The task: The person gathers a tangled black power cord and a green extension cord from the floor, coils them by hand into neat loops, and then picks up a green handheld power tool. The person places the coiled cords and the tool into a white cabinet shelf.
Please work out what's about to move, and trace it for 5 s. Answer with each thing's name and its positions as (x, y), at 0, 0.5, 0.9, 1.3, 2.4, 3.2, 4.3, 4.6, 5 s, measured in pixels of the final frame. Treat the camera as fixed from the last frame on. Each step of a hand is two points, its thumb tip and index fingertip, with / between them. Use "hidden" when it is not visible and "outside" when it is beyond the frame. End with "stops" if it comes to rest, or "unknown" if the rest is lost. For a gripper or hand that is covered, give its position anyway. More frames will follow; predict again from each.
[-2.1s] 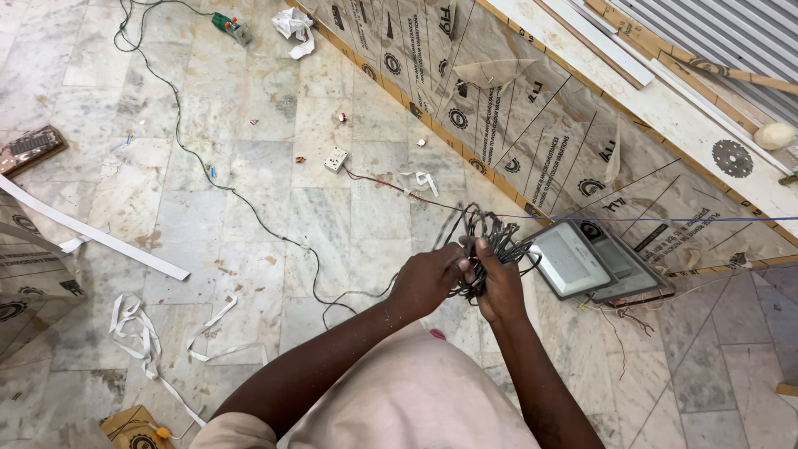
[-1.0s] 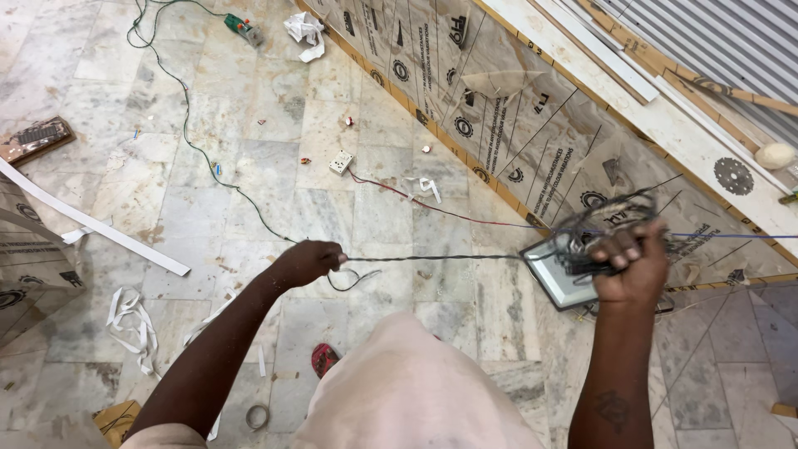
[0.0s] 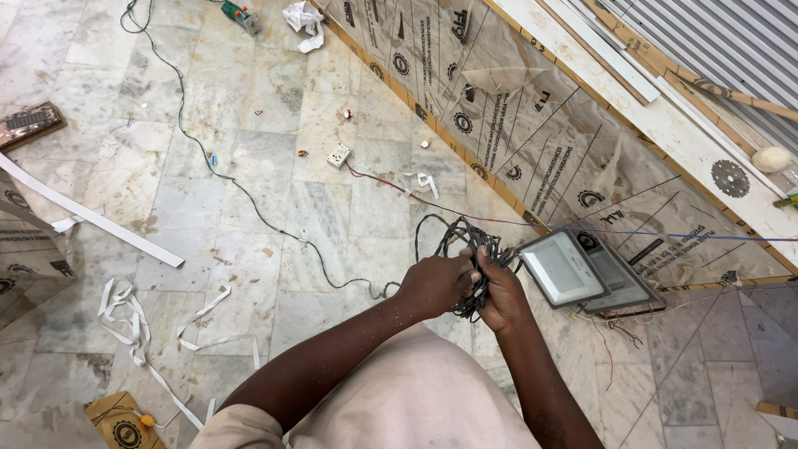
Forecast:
black and green power cord: (469, 259) (561, 234) (544, 261) (467, 257) (462, 218) (389, 186) (433, 94) (481, 92) (400, 127)
left hand: (479, 276)/(468, 280) (383, 281)/(374, 291) (353, 244)/(349, 256) (453, 264)/(442, 274) (338, 282)/(334, 286) (312, 176)/(321, 188) (300, 156)/(298, 157) (247, 126)/(245, 134) (293, 91)/(294, 105)
right hand: (486, 247)/(466, 252) (634, 228)/(611, 238) (535, 248)/(531, 262) (460, 255)/(452, 263) (515, 212)/(502, 221) (371, 197)/(368, 206) (479, 100)/(467, 107) (541, 115)/(524, 123) (391, 126)/(385, 139)

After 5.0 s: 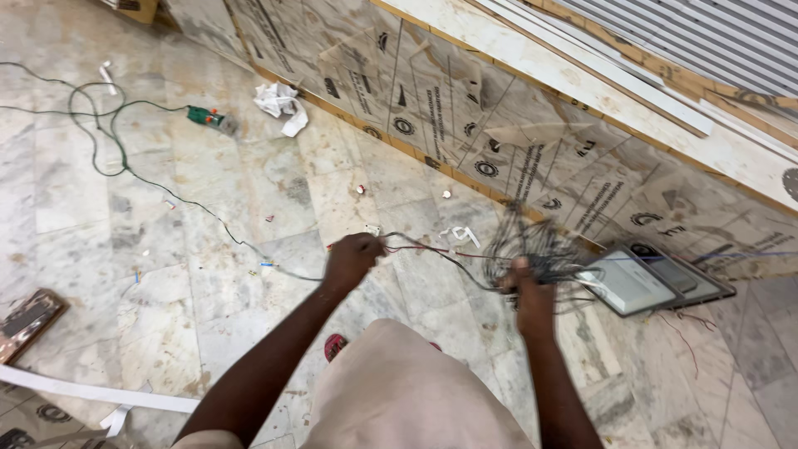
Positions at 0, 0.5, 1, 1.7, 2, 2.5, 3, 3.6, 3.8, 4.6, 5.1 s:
black and green power cord: (530, 259) (481, 262) (463, 258) (469, 260) (452, 263) (463, 276) (565, 244) (502, 271) (491, 270) (475, 281) (479, 280)
left hand: (380, 244)/(383, 254) (456, 270)/(460, 242) (451, 289)/(466, 247) (455, 282)/(463, 251) (453, 261)/(442, 190) (472, 260)/(471, 249) (403, 299)/(399, 311) (422, 257)/(429, 261) (464, 288)/(463, 291) (452, 251)/(465, 238) (468, 253)/(467, 253)
right hand: (522, 262)/(514, 273) (470, 263)/(461, 263) (477, 262)/(464, 257) (480, 263)/(468, 264) (486, 251)/(484, 277) (501, 274)/(496, 300) (628, 233)/(612, 258) (497, 264)/(484, 273) (490, 262)/(472, 260) (489, 264)/(466, 267) (509, 267)/(493, 281)

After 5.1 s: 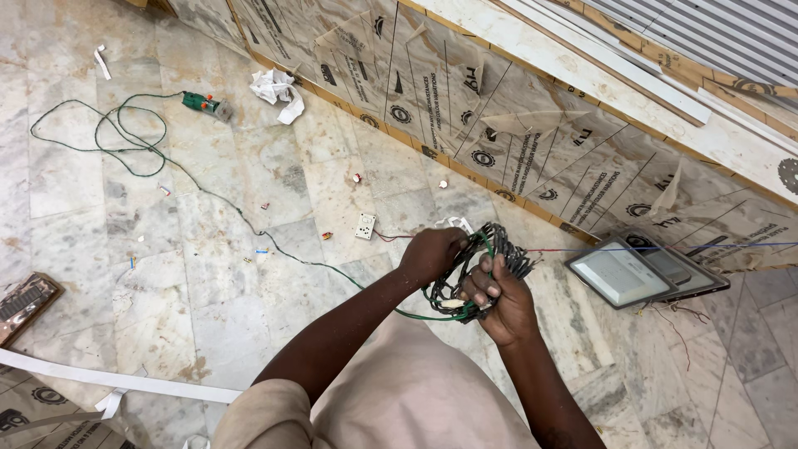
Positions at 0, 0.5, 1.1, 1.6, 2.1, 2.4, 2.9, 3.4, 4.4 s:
black and green power cord: (474, 269) (494, 259) (592, 266) (492, 269) (489, 273) (492, 272) (491, 278) (495, 271) (476, 268)
left hand: (464, 243)/(464, 243) (451, 252)/(451, 262) (358, 243)/(345, 264) (458, 266)/(466, 254) (474, 269)/(476, 259) (468, 315)/(461, 271) (461, 313)/(459, 279) (460, 305)/(461, 287) (482, 269)/(475, 213)
right hand: (504, 256)/(487, 269) (548, 243)/(533, 251) (579, 252)/(568, 260) (492, 258)/(479, 266) (491, 262)/(472, 264) (511, 251)/(499, 258) (513, 252)/(502, 258) (517, 251)/(505, 259) (491, 271)/(480, 294)

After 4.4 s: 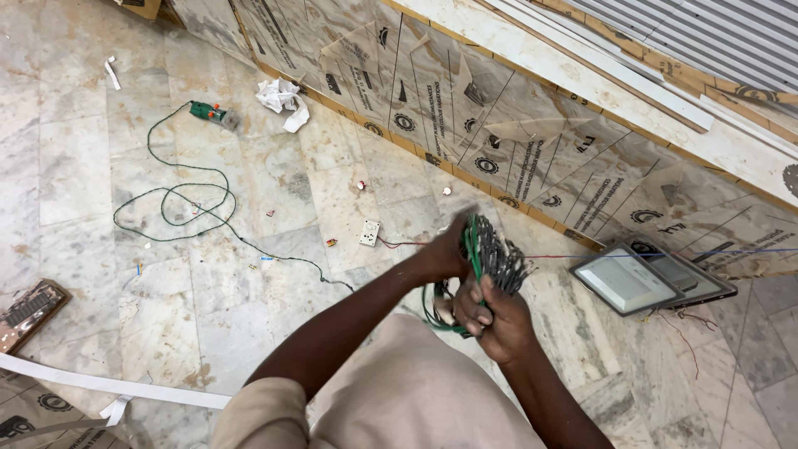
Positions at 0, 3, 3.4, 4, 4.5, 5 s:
black and green power cord: (479, 269) hidden (518, 245) (588, 223) (554, 238) (507, 251)
left hand: (484, 270)/(477, 214) (522, 243)/(496, 215) (476, 279)/(468, 248) (403, 264)/(397, 273) (412, 217)/(414, 228) (479, 265)/(488, 235)

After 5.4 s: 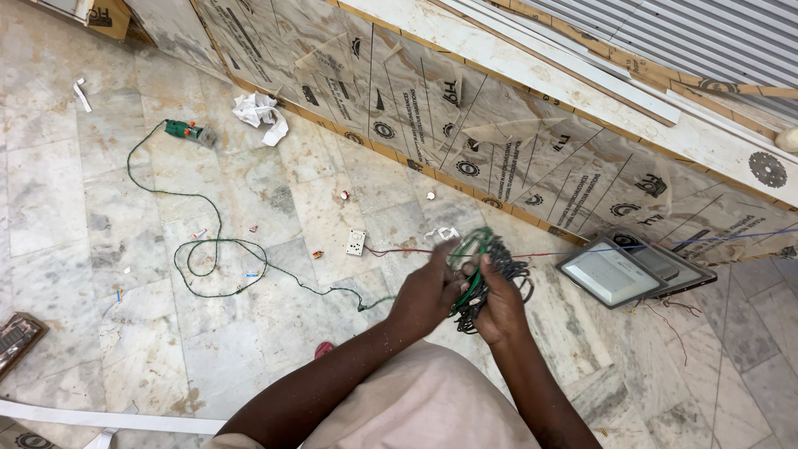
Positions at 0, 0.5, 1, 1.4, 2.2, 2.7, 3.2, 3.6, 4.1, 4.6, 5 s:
black and green power cord: (484, 274) (593, 245) (561, 263) (494, 273) (461, 276) (480, 271) (608, 247) (500, 269) (488, 269) (522, 255) (640, 256)
left hand: (463, 287)/(461, 247) (391, 294)/(387, 297) (382, 246)/(374, 252) (461, 274)/(462, 265) (465, 275)/(462, 209) (470, 257)/(471, 246) (333, 274)/(334, 282) (408, 248)/(408, 251) (474, 294)/(463, 312) (427, 315)/(421, 308) (342, 262)/(330, 276)
right hand: (489, 256)/(475, 259) (677, 240)/(647, 255) (529, 262)/(526, 284) (478, 268)/(469, 266) (500, 267)/(480, 285) (526, 280)/(513, 291) (656, 245)/(642, 260) (487, 269)/(478, 271) (492, 261)/(477, 257) (578, 246)/(565, 250) (647, 245)/(638, 258)

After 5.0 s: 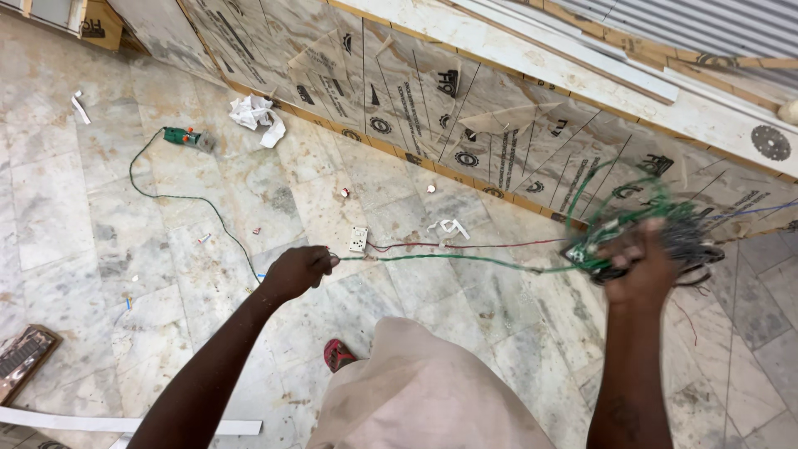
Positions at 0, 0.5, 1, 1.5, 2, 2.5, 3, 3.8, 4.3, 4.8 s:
black and green power cord: (636, 237) (500, 258) (477, 272) (520, 245) (605, 240) (471, 257) (437, 250) (374, 182) (374, 121) (327, 70)
left hand: (338, 257)/(327, 271) (455, 262)/(461, 249) (469, 277)/(468, 253) (395, 292)/(393, 296) (322, 245)/(312, 251) (452, 268)/(443, 273) (412, 270)/(401, 266) (317, 227)/(314, 232) (315, 163)/(311, 172) (250, 101)/(246, 112)
right hand: (643, 225)/(634, 239) (479, 252)/(472, 255) (476, 258)/(465, 258) (572, 238)/(567, 240) (624, 232)/(613, 243) (470, 246)/(460, 251) (451, 234)/(441, 245) (412, 170)/(402, 178) (401, 105)/(396, 113) (359, 56)/(352, 63)

